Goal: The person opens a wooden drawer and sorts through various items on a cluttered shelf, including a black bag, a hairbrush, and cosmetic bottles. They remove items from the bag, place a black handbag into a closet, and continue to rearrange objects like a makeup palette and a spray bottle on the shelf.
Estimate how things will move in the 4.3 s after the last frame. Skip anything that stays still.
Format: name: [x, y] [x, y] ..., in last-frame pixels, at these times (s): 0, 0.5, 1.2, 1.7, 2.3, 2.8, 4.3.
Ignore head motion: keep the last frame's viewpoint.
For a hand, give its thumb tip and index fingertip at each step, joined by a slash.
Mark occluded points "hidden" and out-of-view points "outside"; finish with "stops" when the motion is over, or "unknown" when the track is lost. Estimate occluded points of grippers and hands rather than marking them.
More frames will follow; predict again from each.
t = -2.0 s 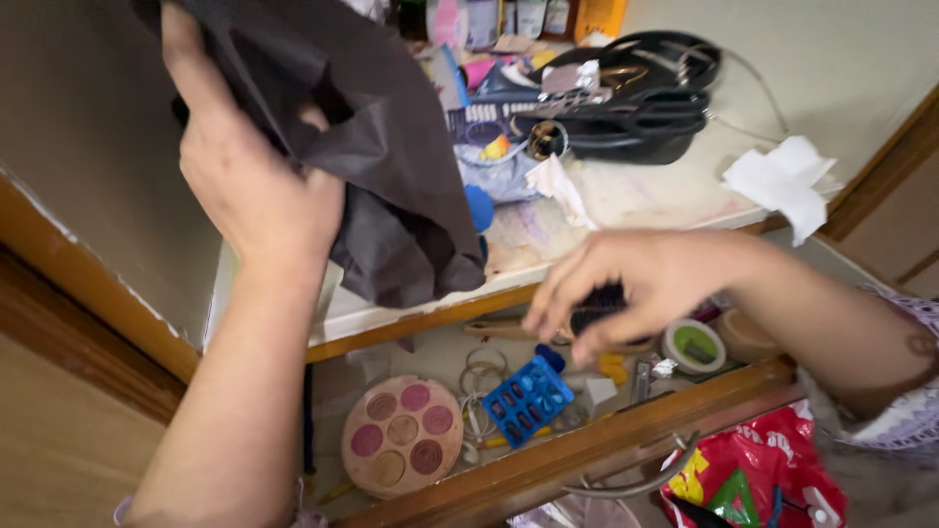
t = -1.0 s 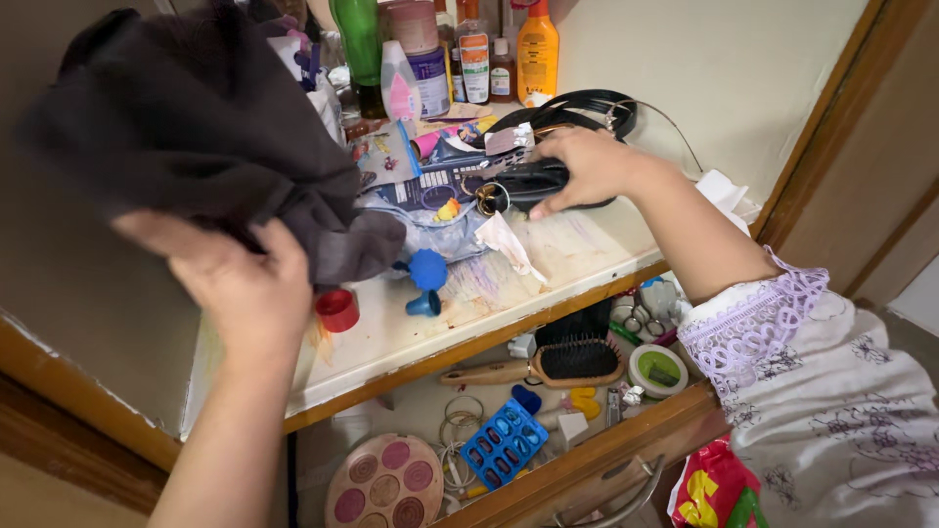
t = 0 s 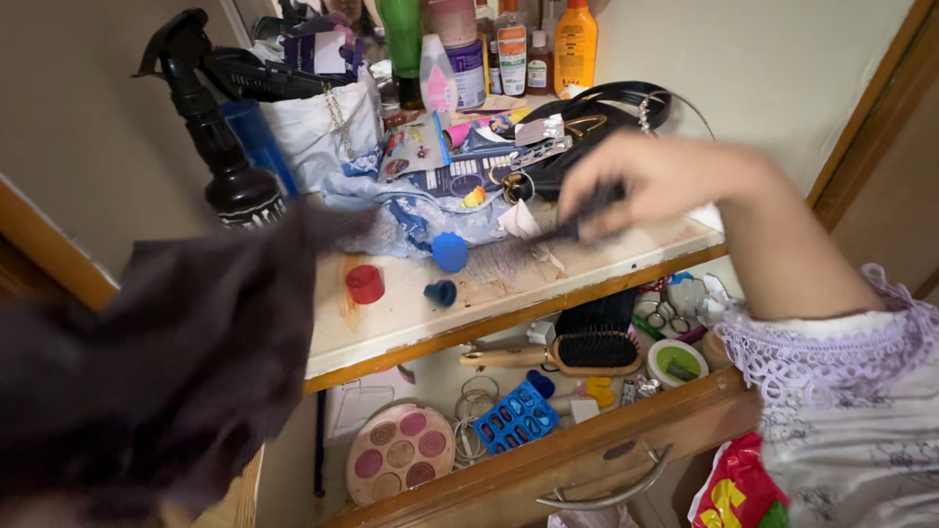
dark grey fabric bag: [161, 374] outside hidden hidden hidden hidden hidden
large black scissors: [584, 217] [537, 421] [550, 387] stops
light blue patterned cloth: [403, 216] [403, 216] [403, 216] [408, 239] [393, 227] [370, 184] [698, 60]
small yellow and orange hair accessory: [474, 197] [474, 197] [474, 197] [458, 238] [448, 234] [454, 450] hidden
left hand: [122, 295]/[3, 257] [153, 467]/[96, 440] [239, 508]/[214, 470] [381, 268]/[388, 199] [339, 213]/[324, 207] [283, 162]/[284, 151] [450, 279]/[404, 208]
right hand: [589, 238]/[567, 227] [564, 415]/[547, 405] [503, 278]/[483, 265] [469, 247]/[457, 240] [454, 247]/[439, 237] [467, 459]/[447, 460] outside

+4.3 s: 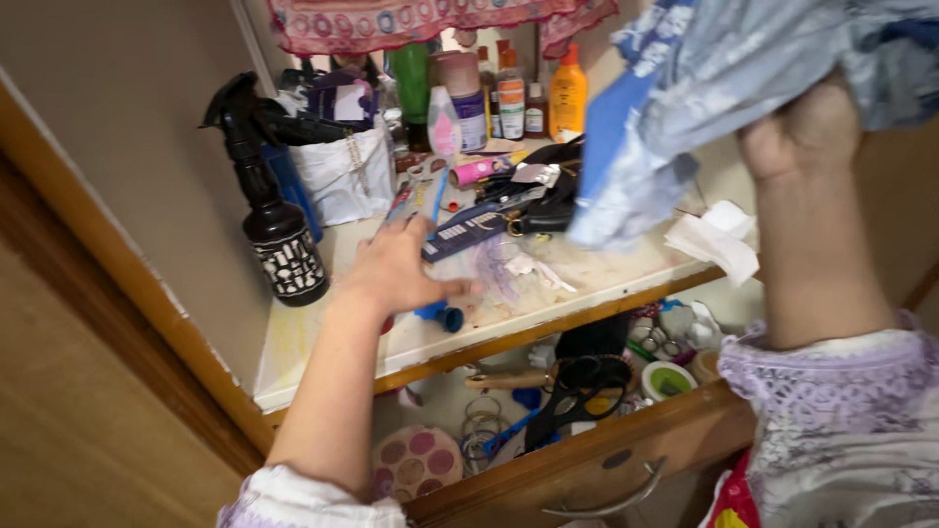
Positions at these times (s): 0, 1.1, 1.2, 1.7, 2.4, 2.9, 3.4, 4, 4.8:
light blue patterned cloth: [719, 88] [498, 152] [481, 156] [425, 179] [339, 94] [319, 152] [314, 126] stops
left hand: [465, 293]/[422, 221] [422, 171]/[446, 155] [417, 168]/[440, 150] [405, 183]/[383, 170] [376, 227]/[349, 209] [361, 230]/[348, 217] [394, 234]/[372, 229] [429, 236]/[406, 230] [484, 120]/[468, 103]
right hand: [835, 18]/outside [560, 55]/[512, 54] [526, 86]/[491, 85] [424, 194]/[412, 143] [290, 155]/[310, 86] [368, 161]/[356, 119] [543, 246]/[540, 189] [575, 227]/[555, 195] [587, 193]/[568, 141]

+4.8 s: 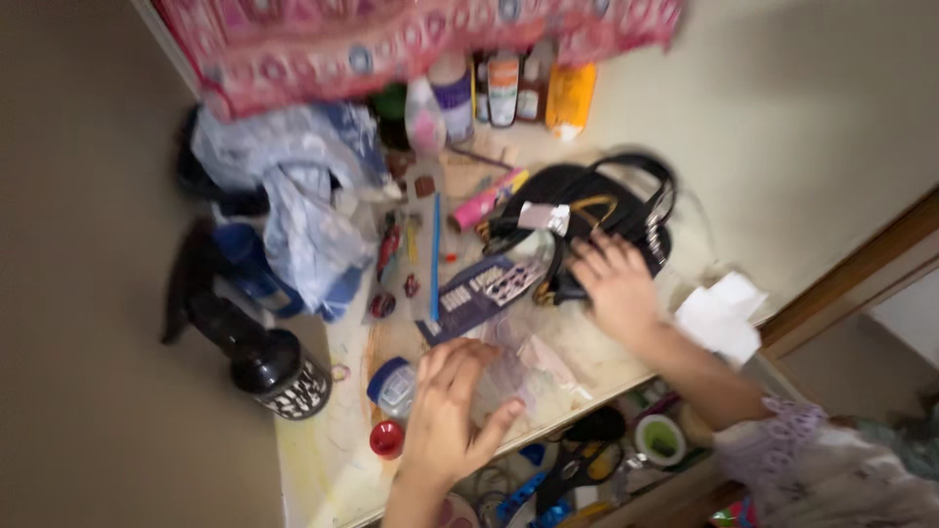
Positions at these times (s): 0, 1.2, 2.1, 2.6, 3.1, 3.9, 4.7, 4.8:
black handbag with gold emblem: [590, 223] [590, 223] [572, 242] [565, 229] [592, 146] [397, 492] outside outside
thin beaded metal headband: [678, 223] [678, 223] [678, 223] [688, 156] [702, 63] [742, 195] [608, 249] [633, 282]
right hand: [585, 309]/[564, 258] outside/[756, 484] [641, 256]/[674, 242] [624, 219]/[627, 233] [716, 49]/[713, 60] [638, 144]/[650, 220] [574, 236]/[570, 226] [571, 255]/[567, 255]

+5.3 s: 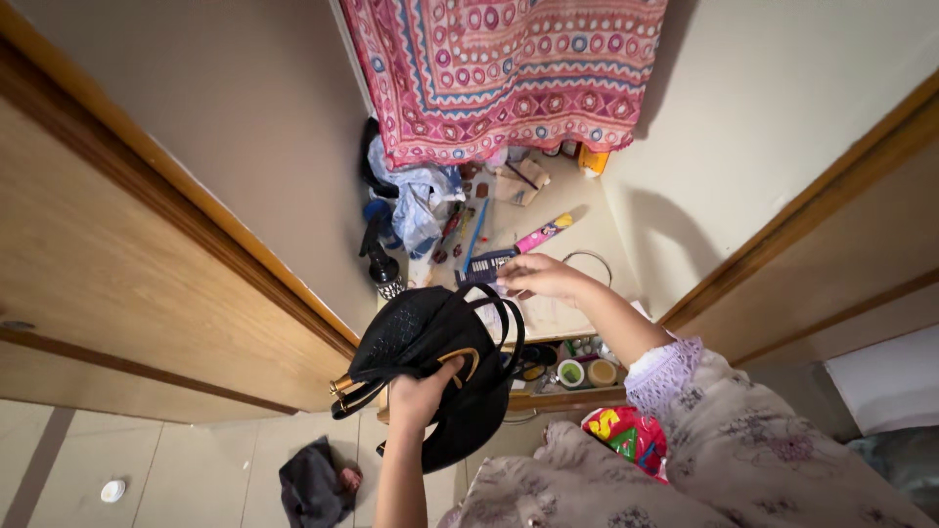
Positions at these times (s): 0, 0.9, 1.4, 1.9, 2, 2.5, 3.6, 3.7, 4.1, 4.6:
black handbag with gold emblem: [437, 373] [521, 411] [734, 431] outside outside outside [589, 524] outside outside outside
left hand: [458, 362]/[445, 351] [557, 409]/[547, 384] [775, 423]/[740, 399] outside outside outside [579, 498]/[557, 480] outside/[508, 512] outside outside
right hand: [503, 284]/[498, 277] [646, 381]/[641, 342] [907, 420]/[890, 392] outside outside outside outside outside/[607, 508] [339, 519]/[319, 503] [58, 374]/[52, 337]

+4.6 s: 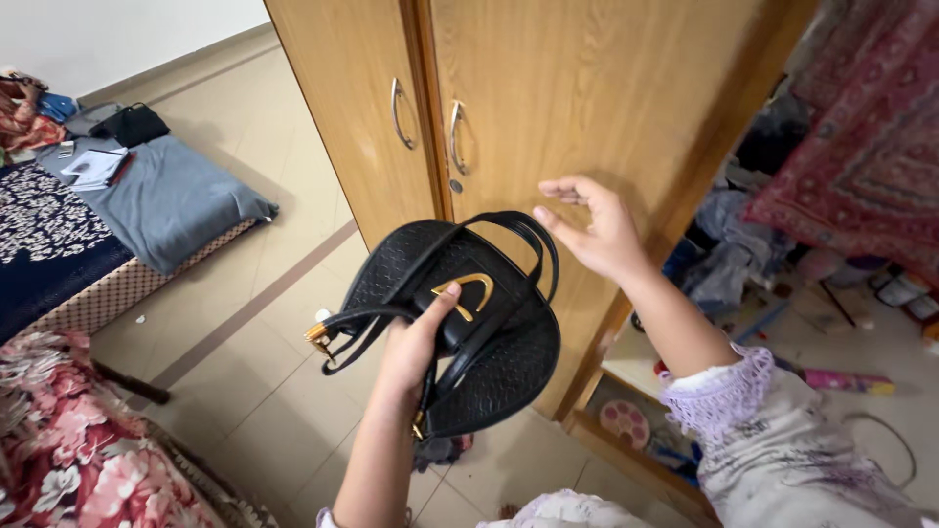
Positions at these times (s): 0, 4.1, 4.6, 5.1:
black handbag with gold emblem: [455, 323] outside hidden hidden
left hand: [450, 291]/[446, 293] outside outside outside

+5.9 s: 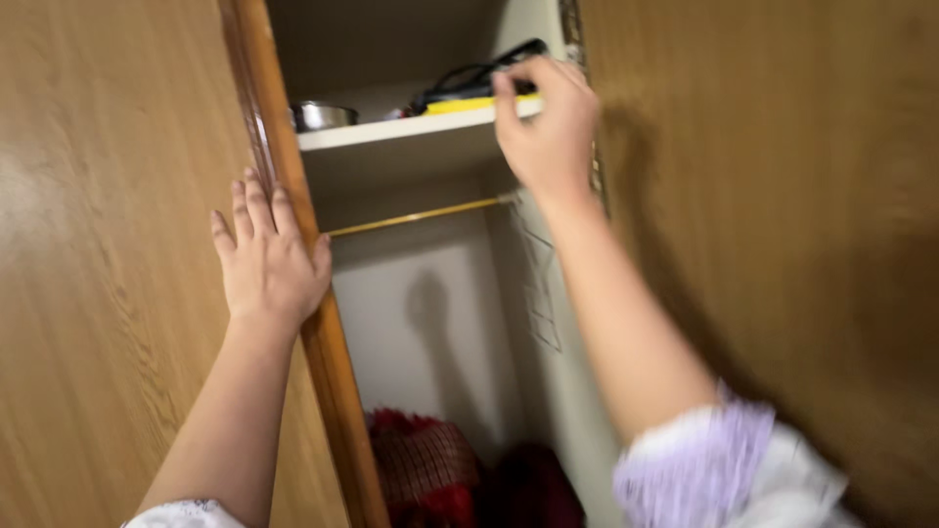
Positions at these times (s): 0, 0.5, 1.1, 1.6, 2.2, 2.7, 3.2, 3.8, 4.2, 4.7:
light blue patterned cloth: hidden hidden hidden outside outside outside outside outside [507, 515] [624, 442]
wooden wardrobe door with metal handle: [778, 235] [715, 366] outside [116, 344] [247, 452] [254, 412] [355, 350] stops
left hand: [324, 241]/[273, 183] [502, 290]/[498, 187] outside [100, 336]/[72, 193] [211, 422]/[193, 352] [195, 439]/[185, 399] [339, 372]/[306, 291] [555, 445]/[538, 430] [560, 472]/[544, 463] [590, 463]/[569, 456]
right hand: [501, 87]/[512, 84] [839, 379]/[934, 336] [312, 460]/[297, 491] outside outside [689, 501]/[679, 487] [544, 501]/[550, 496] [513, 527]/[503, 507] [517, 456]/[520, 448] [597, 360]/[594, 365]

